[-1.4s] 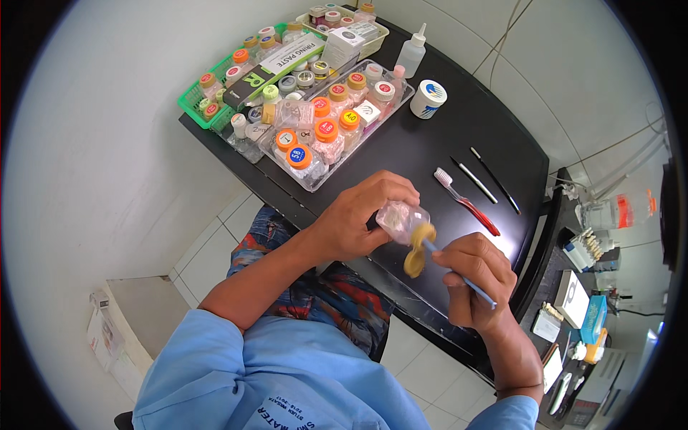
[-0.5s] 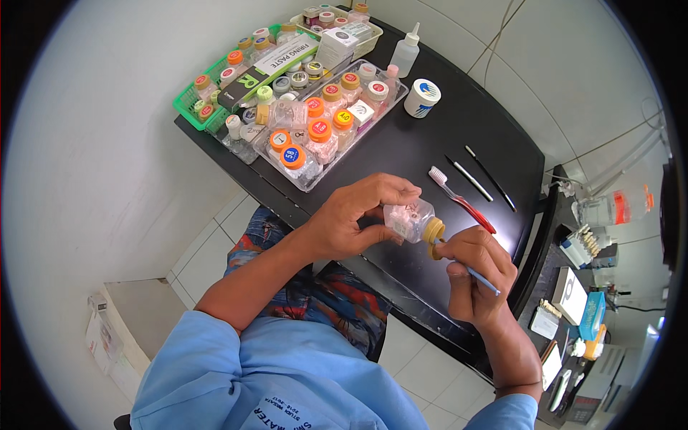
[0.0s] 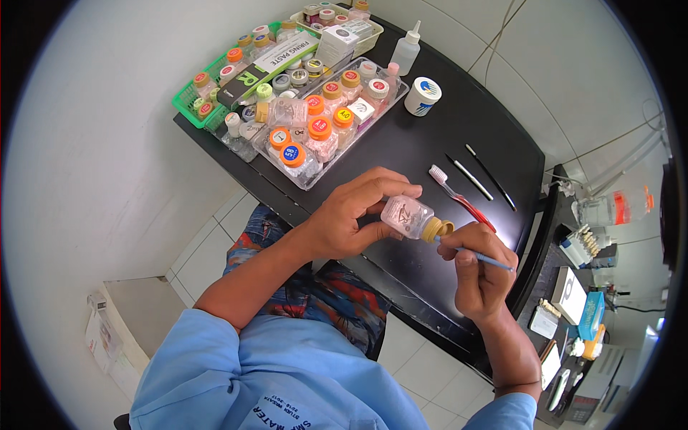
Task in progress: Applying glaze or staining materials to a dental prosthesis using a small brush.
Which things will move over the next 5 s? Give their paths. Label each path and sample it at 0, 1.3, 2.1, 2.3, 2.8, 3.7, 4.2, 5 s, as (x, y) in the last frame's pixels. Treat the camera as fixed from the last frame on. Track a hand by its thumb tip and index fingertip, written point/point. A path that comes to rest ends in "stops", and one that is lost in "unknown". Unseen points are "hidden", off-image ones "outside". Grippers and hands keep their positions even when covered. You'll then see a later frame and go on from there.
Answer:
thin blue dental spatula: (473, 255) (467, 257) (468, 258) (465, 263) (468, 263) (465, 262) (469, 268) (464, 269)
left hand: (398, 232)/(415, 190) (394, 233)/(408, 196) (395, 235)/(413, 198) (395, 238)/(411, 198) (402, 239)/(416, 194) (398, 237)/(414, 195) (398, 243)/(416, 205) (393, 238)/(415, 206)

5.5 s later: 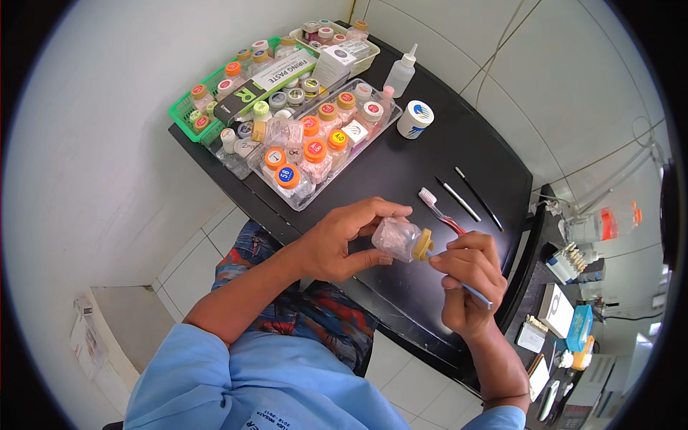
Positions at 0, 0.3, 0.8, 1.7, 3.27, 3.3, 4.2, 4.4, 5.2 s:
clear powder bottle with tan flip cap: (400, 240) (400, 245) (399, 244) (390, 243) (386, 239) (386, 239) (384, 244) (385, 243) (389, 239)
thin blue dental spatula: (460, 281) (463, 281) (456, 284) (448, 286) (458, 254) (461, 253) (433, 282) (441, 286) (470, 235)
left hand: (390, 262)/(406, 216) (384, 258)/(407, 224) (384, 264)/(403, 230) (381, 260)/(400, 221) (387, 262)/(397, 218) (386, 262)/(397, 220) (382, 264)/(400, 222) (383, 263)/(401, 221) (400, 263)/(411, 202)
right hand: (430, 275)/(434, 265) (434, 279)/(438, 270) (429, 279)/(431, 269) (422, 282)/(425, 271) (464, 255)/(450, 243) (465, 253)/(450, 242) (410, 292)/(419, 272) (416, 302)/(426, 277) (500, 229)/(474, 228)

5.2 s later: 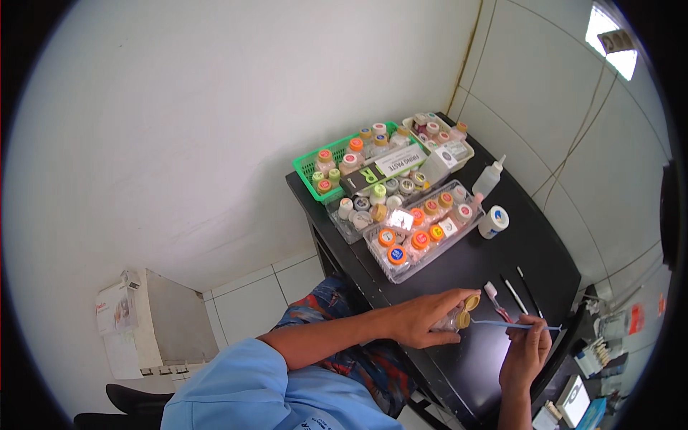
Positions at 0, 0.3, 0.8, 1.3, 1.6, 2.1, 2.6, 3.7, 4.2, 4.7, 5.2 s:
clear powder bottle with tan flip cap: (453, 319) (442, 326) (314, 125) (340, 138) (338, 146) (340, 150) (343, 156) stops
thin blue dental spatula: (516, 325) (518, 321) (512, 320) (512, 317) (513, 317) (511, 316) (509, 315) (501, 338) (489, 337) (528, 337) (490, 348)
clear powder bottle with orange flip cap: (357, 149) (357, 149) (357, 149) (357, 149) (357, 149) (357, 149) (371, 133) (451, 321) (449, 346) (451, 313) (455, 318)
left hand: (456, 340)/(477, 292) (443, 343)/(467, 311) (322, 128)/(318, 112) (350, 141)/(346, 128) (348, 156)/(340, 140) (358, 141)/(347, 136) (369, 127)/(355, 122) (462, 314)/(457, 325) (461, 375)/(468, 340) (452, 337)/(464, 307) (451, 335)/(466, 305)
right hand: (541, 322)/(521, 319) (546, 314)/(530, 313) (537, 311)/(522, 312) (536, 309)/(520, 310) (535, 309)/(519, 309) (533, 307)/(516, 310) (529, 307)/(513, 310) (480, 336)/(489, 323) (474, 340)/(476, 332) (528, 328)/(519, 321) (473, 351)/(486, 342)

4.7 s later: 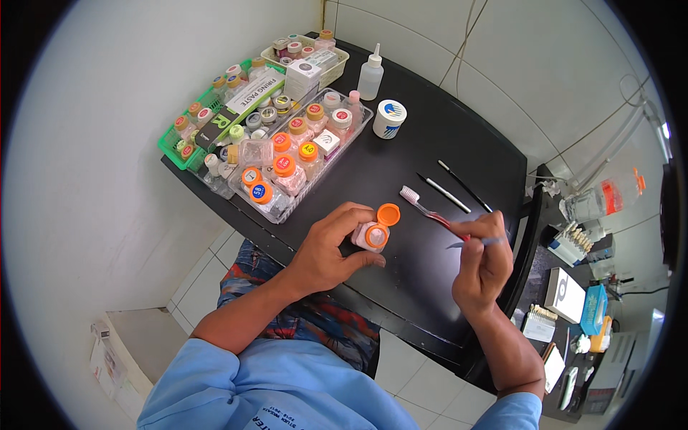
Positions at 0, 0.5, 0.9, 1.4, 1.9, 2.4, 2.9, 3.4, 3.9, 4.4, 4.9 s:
thin blue dental spatula: (473, 243) (424, 268) (426, 262) (434, 266) (435, 260) (437, 268) (438, 271) (432, 266) (445, 257) (449, 258) (447, 249)
clear powder bottle with orange flip cap: (370, 235) (378, 239) (384, 243) (387, 248) (389, 245) (388, 250) (387, 248) (386, 235) stops
left hand: (381, 262)/(380, 224) (380, 260)/(383, 221) (383, 262)/(387, 224) (381, 265)/(393, 231) (384, 264)/(394, 228) (382, 265)/(396, 231) (381, 261)/(390, 225) (382, 268)/(386, 226) (382, 263)/(388, 214) (380, 260)/(391, 222) (379, 260)/(385, 222)
right hand: (466, 232)/(454, 224) (403, 276)/(415, 262) (406, 268)/(410, 254) (411, 266)/(415, 258) (419, 258)/(420, 254) (418, 264)/(419, 262) (415, 267)/(419, 265) (414, 268)/(413, 260) (436, 257)/(429, 252) (447, 256)/(434, 250) (449, 249)/(432, 241)

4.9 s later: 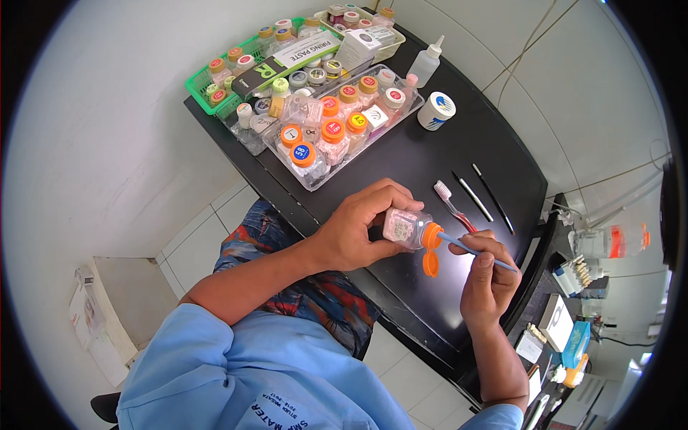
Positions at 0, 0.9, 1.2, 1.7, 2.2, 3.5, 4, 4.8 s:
thin blue dental spatula: (477, 253) (480, 252) (484, 249) (485, 247) stops
clear powder bottle with orange flip cap: (412, 229) (416, 231) (421, 231) stops
left hand: (403, 249)/(418, 212) (407, 258)/(425, 213) (407, 254)/(421, 208) (408, 253)/(426, 206) (409, 252)/(428, 212) (405, 250)/(424, 207) (405, 248)/(425, 212) (407, 247)/(431, 206)
right hand: (480, 253)/(463, 241) (490, 246)/(467, 244) (491, 248)/(467, 245) (496, 244)/(475, 241) (496, 249)/(471, 246) (495, 246)/(470, 244) stops

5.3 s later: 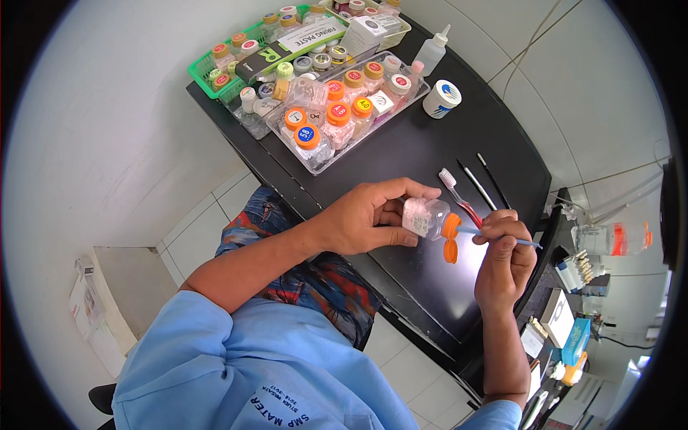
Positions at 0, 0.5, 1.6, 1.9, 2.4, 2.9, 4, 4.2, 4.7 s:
left hand: (413, 246)/(435, 196) (412, 242)/(440, 198) (411, 250)/(436, 195) (411, 237)/(427, 194) (413, 230)/(428, 190) (412, 230)/(433, 192) (413, 234)/(432, 195) (415, 237)/(435, 193) (415, 242)/(436, 198)

